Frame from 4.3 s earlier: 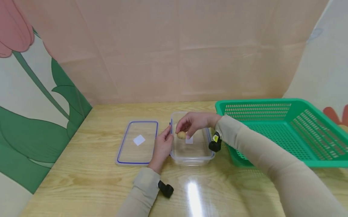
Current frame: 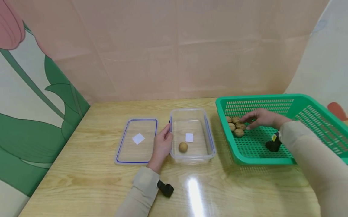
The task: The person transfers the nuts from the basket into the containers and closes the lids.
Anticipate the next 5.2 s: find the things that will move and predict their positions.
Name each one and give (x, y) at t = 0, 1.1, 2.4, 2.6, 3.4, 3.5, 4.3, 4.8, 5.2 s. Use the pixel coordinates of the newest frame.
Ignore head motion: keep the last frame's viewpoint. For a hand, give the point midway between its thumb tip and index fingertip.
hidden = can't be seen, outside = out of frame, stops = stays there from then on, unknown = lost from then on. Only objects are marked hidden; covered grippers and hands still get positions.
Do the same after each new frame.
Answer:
walnut: (241, 126) (243, 125) (227, 111) (223, 111) (200, 115) (197, 117) (180, 129) (179, 136) (179, 139)
right hand: (250, 126) (247, 125) (233, 112) (229, 111) (205, 115) (202, 116) (185, 130) (185, 137) (184, 139)

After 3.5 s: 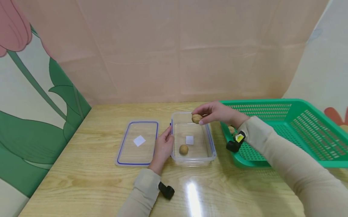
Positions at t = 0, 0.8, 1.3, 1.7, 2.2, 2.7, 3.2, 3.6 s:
walnut: (197, 119) (180, 131) (179, 138) (179, 140) stops
right hand: (202, 118) (186, 132) (185, 139) (184, 141) (184, 137) (187, 124) (203, 115) (219, 112)

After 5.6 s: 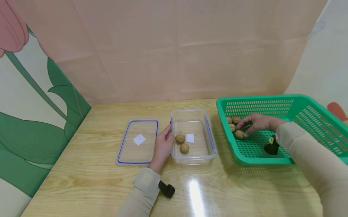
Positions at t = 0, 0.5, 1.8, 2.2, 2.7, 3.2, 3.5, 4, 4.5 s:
walnut: (240, 134) (240, 135) (241, 124) (238, 119) (233, 114) (227, 112) (221, 110) (211, 107) (196, 112)
right hand: (247, 133) (247, 134) (248, 124) (246, 119) (241, 115) (234, 112) (228, 110) (218, 108) (203, 112)

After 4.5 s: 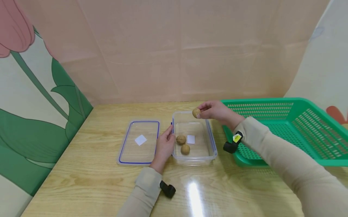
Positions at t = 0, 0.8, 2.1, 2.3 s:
walnut: (197, 113) (182, 131) (191, 134) (191, 134)
right hand: (204, 113) (189, 131) (187, 126) (194, 117)

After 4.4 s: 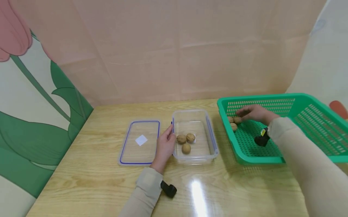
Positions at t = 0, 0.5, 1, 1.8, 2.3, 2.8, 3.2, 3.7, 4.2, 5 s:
walnut: (238, 120) (238, 122) (238, 119) (236, 105) (224, 101) (211, 103) (201, 110) (187, 123) (181, 135) (181, 146)
right hand: (243, 116) (241, 123) (241, 119) (241, 105) (228, 100) (216, 102) (206, 110) (192, 122) (186, 136) (185, 132)

